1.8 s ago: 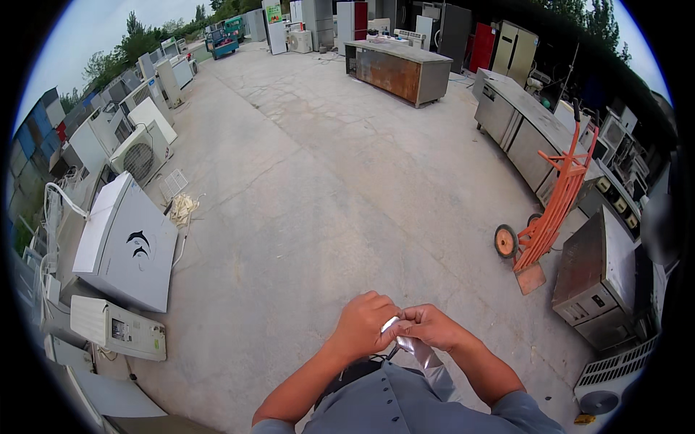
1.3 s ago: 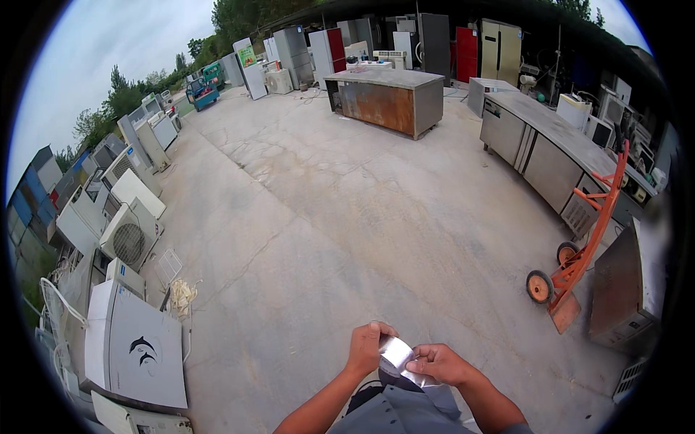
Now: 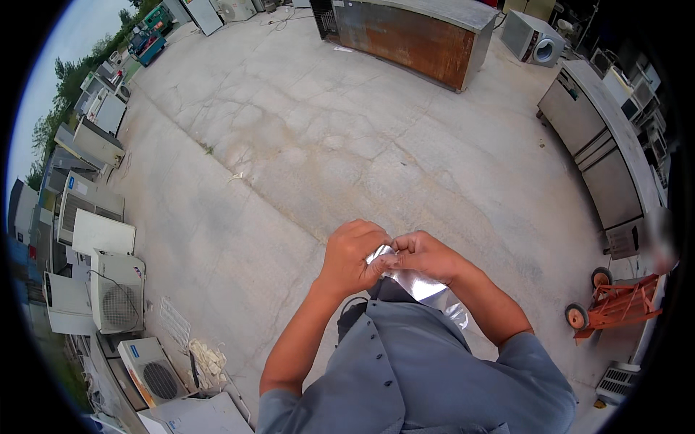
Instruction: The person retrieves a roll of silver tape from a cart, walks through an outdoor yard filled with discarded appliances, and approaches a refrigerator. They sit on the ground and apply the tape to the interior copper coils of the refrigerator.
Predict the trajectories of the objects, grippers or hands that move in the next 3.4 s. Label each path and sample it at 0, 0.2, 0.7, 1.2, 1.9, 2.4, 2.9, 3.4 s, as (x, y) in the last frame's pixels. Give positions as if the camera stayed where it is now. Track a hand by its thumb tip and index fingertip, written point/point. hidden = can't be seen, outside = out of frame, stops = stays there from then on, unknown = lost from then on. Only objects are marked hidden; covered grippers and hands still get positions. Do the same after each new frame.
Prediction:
roll of silver foil tape: (380, 258) (325, 187) (252, 92) (235, 46) (210, 30) (206, 24) (206, 13) (211, 5)
left hand: (396, 254)/(384, 245) (325, 165)/(318, 171) (237, 81)/(251, 87) (226, 37)/(235, 44) (202, 26)/(211, 30) (197, 24)/(205, 25) (204, 8)/(206, 12) (206, 4)/(212, 6)
right hand: (387, 262)/(381, 260) (327, 190)/(328, 191) (263, 89)/(265, 95) (239, 46)/(242, 51) (213, 28)/(216, 31) (209, 21)/(211, 24) (207, 15)/(208, 18) (212, 3)/(214, 6)

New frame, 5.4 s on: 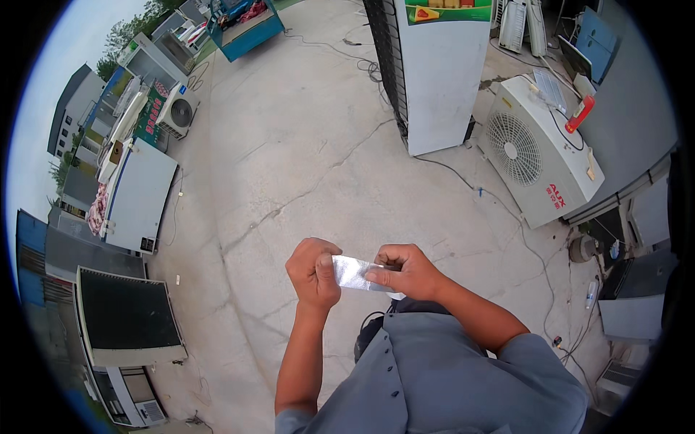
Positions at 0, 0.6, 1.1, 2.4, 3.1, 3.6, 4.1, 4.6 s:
roll of silver foil tape: (349, 272) (288, 94) (302, 44) outside outside outside outside (494, 10)
left hand: (328, 253)/(336, 255) (263, 91)/(282, 89) (301, 38)/(298, 43) outside outside outside outside (491, 14)/(493, 16)
right hand: (368, 277)/(381, 278) (296, 89)/(300, 96) (301, 44)/(305, 48) (356, 12)/(359, 14) outside outside (441, 1)/(441, 4) (462, 9)/(460, 11)

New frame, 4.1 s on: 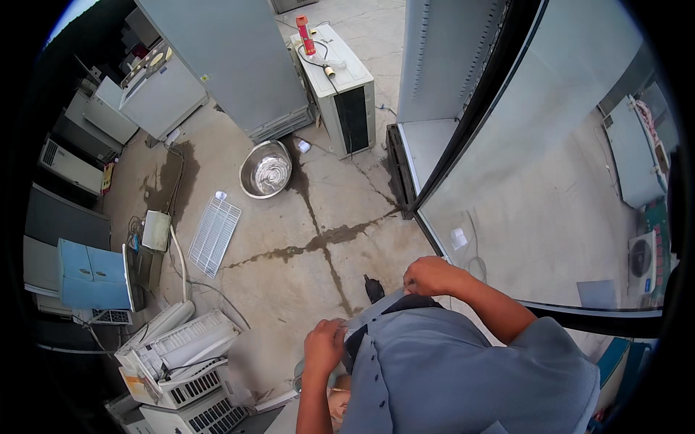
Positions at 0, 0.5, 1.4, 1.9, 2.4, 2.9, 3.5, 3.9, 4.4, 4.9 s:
roll of silver foil tape: (342, 335) (274, 232) (347, 101) (425, 102) (460, 104) (467, 105) (459, 109) (437, 135) (431, 150) (433, 151)
left hand: (345, 331)/(343, 324) (284, 242)/(282, 239) (349, 111)/(346, 113) (427, 107)/(420, 107) (463, 106)/(458, 104) (469, 103)/(465, 101) (467, 101)/(467, 100) (449, 127)/(445, 130) (440, 145)/(439, 150) (436, 149)/(437, 151)
right hand: (410, 294)/(412, 289) (384, 204)/(388, 209) (429, 157)/(428, 159) (458, 162)/(458, 164) (490, 175)/(489, 176) (500, 179)/(499, 181) (503, 179)/(503, 182) (454, 152)/(452, 154) (435, 150)/(436, 152) (436, 152)/(441, 152)

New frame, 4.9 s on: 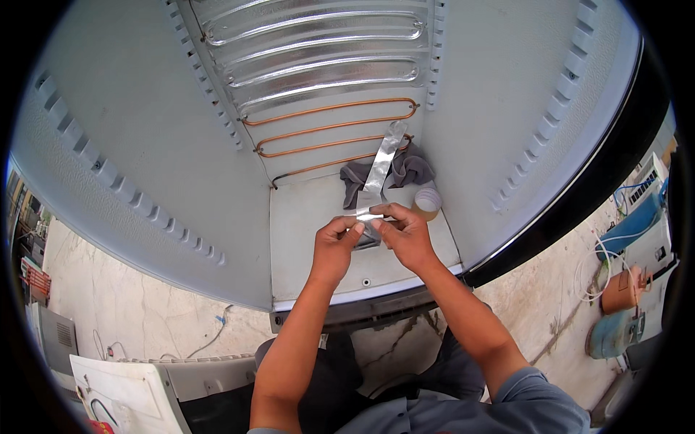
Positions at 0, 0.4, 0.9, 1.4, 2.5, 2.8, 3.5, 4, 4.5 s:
roll of silver foil tape: (367, 233) (360, 229) (368, 225) (368, 234) (371, 253) (372, 253) (367, 252) (361, 252) (358, 249)
left hand: (362, 226)/(364, 224) (356, 226)/(356, 218) (367, 218)/(365, 211) (374, 218)/(370, 205) (376, 222)/(373, 227) (372, 223)/(372, 226) (370, 225)/(370, 229) (374, 224)/(374, 225) (367, 223)/(370, 223)
right hand: (374, 224)/(372, 213) (363, 225)/(362, 214) (367, 215)/(370, 209) (376, 202)/(370, 204) (378, 187)/(379, 199) (375, 185)/(380, 196) (382, 173)/(380, 176) (366, 178)/(367, 190) (372, 83)/(373, 96)

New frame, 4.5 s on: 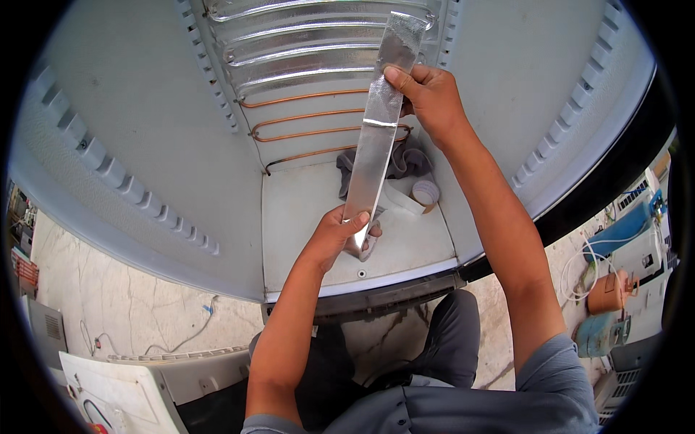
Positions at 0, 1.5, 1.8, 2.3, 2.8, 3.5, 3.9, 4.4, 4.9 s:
roll of silver foil tape: (361, 241) (351, 249) (348, 248) (350, 236) (348, 226) (346, 222) (348, 217) (349, 207) (348, 216)
left hand: (368, 213)/(369, 213) (359, 217)/(361, 221) (361, 221)/(358, 219) (355, 212)/(361, 212) (349, 208)/(353, 210) (346, 202)/(349, 206) (346, 203)/(348, 203) (346, 204)/(348, 193) (350, 201)/(337, 181)
right hand: (387, 71)/(384, 83) (381, 152)/(386, 169) (384, 154)/(387, 171) (383, 147)/(386, 164) (376, 160)/(373, 174) (362, 201)/(359, 201) (359, 203)/(358, 195) (359, 202)/(359, 188) (357, 204)/(359, 196)

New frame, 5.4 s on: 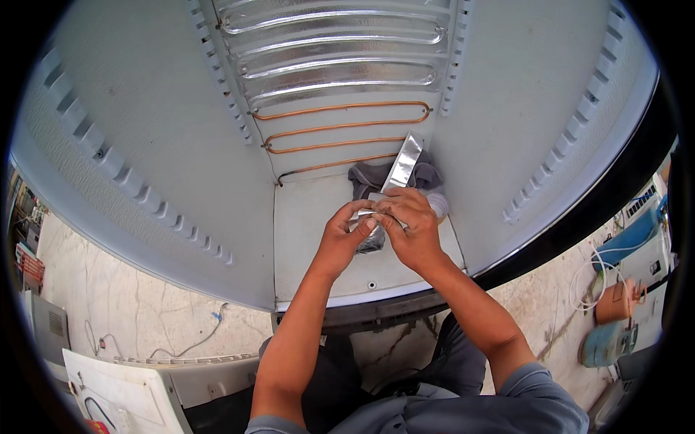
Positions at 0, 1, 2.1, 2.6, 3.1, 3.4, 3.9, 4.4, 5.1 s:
roll of silver foil tape: (370, 237) (378, 250) (361, 252) (361, 255) (367, 261) (366, 254) (352, 245) (359, 247) (359, 222)
left hand: (377, 223)/(369, 198) (364, 210)/(364, 193) (369, 219)/(373, 223) (369, 219)/(374, 225) (373, 225)/(381, 230) (371, 227)/(379, 233) (354, 218)/(361, 224) (359, 219)/(364, 220) (355, 210)/(357, 204)
right hand: (380, 215)/(382, 210) (378, 144)/(377, 145) (415, 100)/(399, 114) (366, 173)/(357, 179) (406, 116)/(392, 126) (409, 117)/(396, 127) (365, 216)/(370, 229) (364, 216)/(366, 226) (364, 211)/(366, 191)

